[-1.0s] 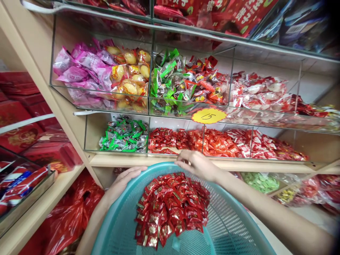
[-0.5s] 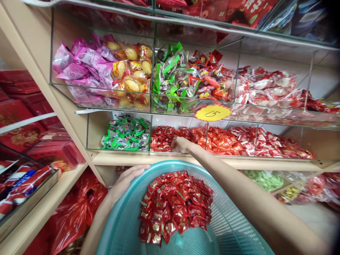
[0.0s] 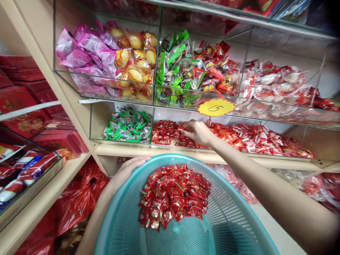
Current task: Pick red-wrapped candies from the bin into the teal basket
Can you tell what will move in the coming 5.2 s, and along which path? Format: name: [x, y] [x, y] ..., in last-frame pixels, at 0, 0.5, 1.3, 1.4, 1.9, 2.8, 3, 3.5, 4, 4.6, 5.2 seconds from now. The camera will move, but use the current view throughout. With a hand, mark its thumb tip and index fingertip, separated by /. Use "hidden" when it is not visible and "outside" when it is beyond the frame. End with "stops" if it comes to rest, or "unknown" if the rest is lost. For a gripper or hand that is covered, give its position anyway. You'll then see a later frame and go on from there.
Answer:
teal plastic basket: [182, 211] [179, 213] [179, 217] [179, 218] [180, 218] [179, 219] [178, 219] [179, 219] [179, 220] [178, 216] [183, 212]
red-wrapped candy: [181, 128] [174, 186] hidden hidden hidden hidden hidden hidden hidden hidden hidden
right hand: [182, 132]/[182, 131] [177, 191]/[174, 189] [173, 211]/[175, 211] [171, 211]/[174, 211] [168, 211]/[172, 213] [168, 209]/[168, 211] [164, 207]/[167, 209] [169, 209]/[170, 214] [166, 211]/[169, 215] [154, 220]/[157, 212] [175, 145]/[177, 143]

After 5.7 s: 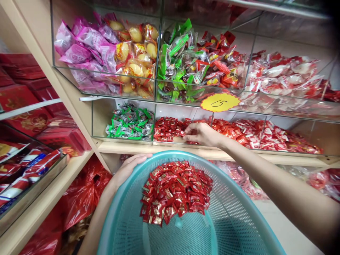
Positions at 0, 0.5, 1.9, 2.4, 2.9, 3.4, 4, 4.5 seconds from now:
teal plastic basket: [184, 209] [185, 209] [185, 204] [184, 203] [185, 205] [185, 206] [185, 207] [184, 202]
red-wrapped candy: [182, 134] [199, 167] hidden hidden hidden hidden hidden hidden
red-wrapped candy: hidden hidden hidden [179, 137] [180, 131] [159, 167] hidden hidden
right hand: [184, 138]/[185, 137] [201, 169]/[199, 168] [186, 140]/[186, 140] [181, 142]/[179, 139] [182, 135]/[181, 133] [161, 167]/[160, 170] [175, 160]/[172, 162] [176, 147]/[175, 148]

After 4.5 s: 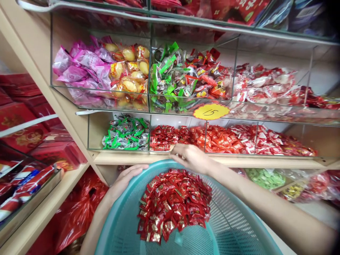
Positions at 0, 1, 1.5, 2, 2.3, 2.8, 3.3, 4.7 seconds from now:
red-wrapped candy: hidden [184, 142] [163, 170] [161, 176] [164, 173] hidden hidden hidden
right hand: [173, 157]/[173, 157] [188, 146]/[186, 141] [171, 171]/[163, 170] [165, 176]/[161, 179] [168, 174]/[162, 174] [173, 184]/[168, 184] [173, 181]/[168, 182] [165, 150]/[168, 145]

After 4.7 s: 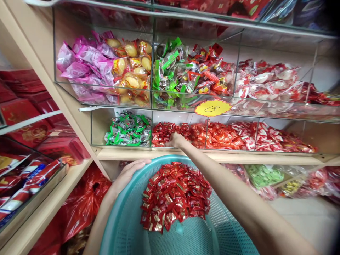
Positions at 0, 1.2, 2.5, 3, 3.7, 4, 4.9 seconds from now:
teal plastic basket: [183, 212] [185, 212] [184, 205] [184, 208] [183, 213] [184, 213] [182, 208]
red-wrapped candy: hidden hidden hidden hidden [174, 165] [176, 165] [182, 166]
right hand: [166, 146]/[169, 142] [180, 140]/[180, 140] [178, 141]/[180, 140] [176, 144]/[178, 136] [178, 175]/[175, 168] [180, 176]/[177, 169] [184, 167]/[181, 167]

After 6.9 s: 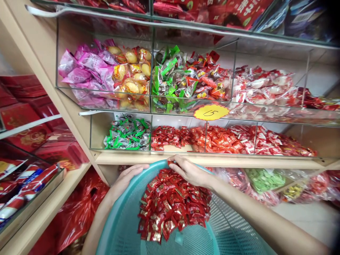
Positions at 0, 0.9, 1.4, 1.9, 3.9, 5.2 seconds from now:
red-wrapped candy: [171, 162] [168, 167] [174, 169] hidden hidden hidden
right hand: [170, 165]/[167, 165] [170, 172]/[167, 169] [176, 172]/[168, 162] [169, 169]/[170, 168] [181, 141]/[183, 135] [213, 188]/[210, 187]

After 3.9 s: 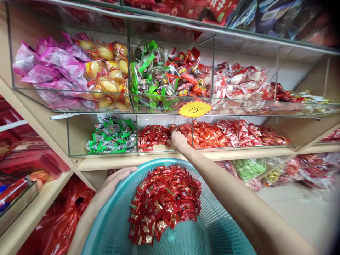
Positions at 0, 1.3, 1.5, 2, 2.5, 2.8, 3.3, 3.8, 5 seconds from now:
teal plastic basket: [170, 215] [172, 218] [172, 219] [171, 217] [171, 212] [171, 213] [173, 217] [172, 214] [169, 208]
red-wrapped candy: hidden hidden hidden hidden hidden hidden [174, 149] [176, 176] hidden
right hand: [170, 140]/[172, 133] [202, 183]/[199, 183] [199, 182]/[197, 183] [189, 171]/[192, 172] [166, 145]/[169, 142] [169, 149]/[170, 144] [178, 156]/[173, 150] [183, 182]/[174, 178] [171, 144]/[165, 142]

